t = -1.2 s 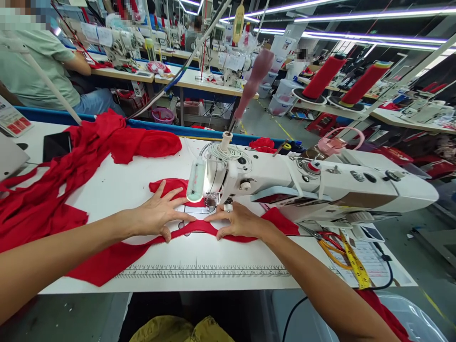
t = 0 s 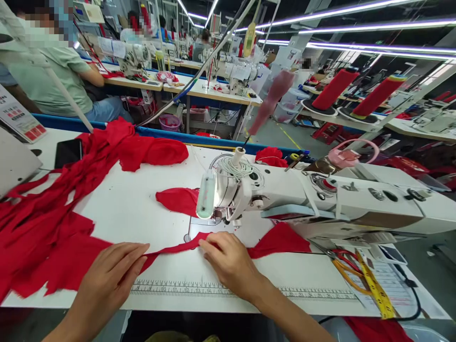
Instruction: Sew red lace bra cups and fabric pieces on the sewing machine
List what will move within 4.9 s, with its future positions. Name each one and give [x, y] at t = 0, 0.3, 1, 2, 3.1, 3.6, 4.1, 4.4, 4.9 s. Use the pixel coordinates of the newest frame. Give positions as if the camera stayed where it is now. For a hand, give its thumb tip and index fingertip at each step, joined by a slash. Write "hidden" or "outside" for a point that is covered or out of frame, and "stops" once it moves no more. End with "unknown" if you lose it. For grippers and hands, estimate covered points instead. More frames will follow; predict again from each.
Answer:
long red fabric piece with narrow middle band: [197, 240] [202, 240] [190, 293] [194, 293] [197, 294] [204, 269] [208, 265] [211, 264] [213, 248]
left hand: [139, 261]/[149, 250] [137, 261]/[147, 251] [187, 321]/[189, 296] [192, 318]/[195, 297] [191, 321]/[194, 298] [160, 297]/[167, 282] [203, 300]/[202, 270] [206, 282]/[206, 262] [198, 251]/[204, 243]
right hand: [211, 249]/[201, 245] [221, 257]/[212, 254] [200, 311]/[196, 293] [205, 308]/[201, 290] [206, 309]/[201, 290] [222, 286]/[217, 269] [225, 289]/[217, 278] [228, 273]/[219, 268] [227, 245]/[219, 241]

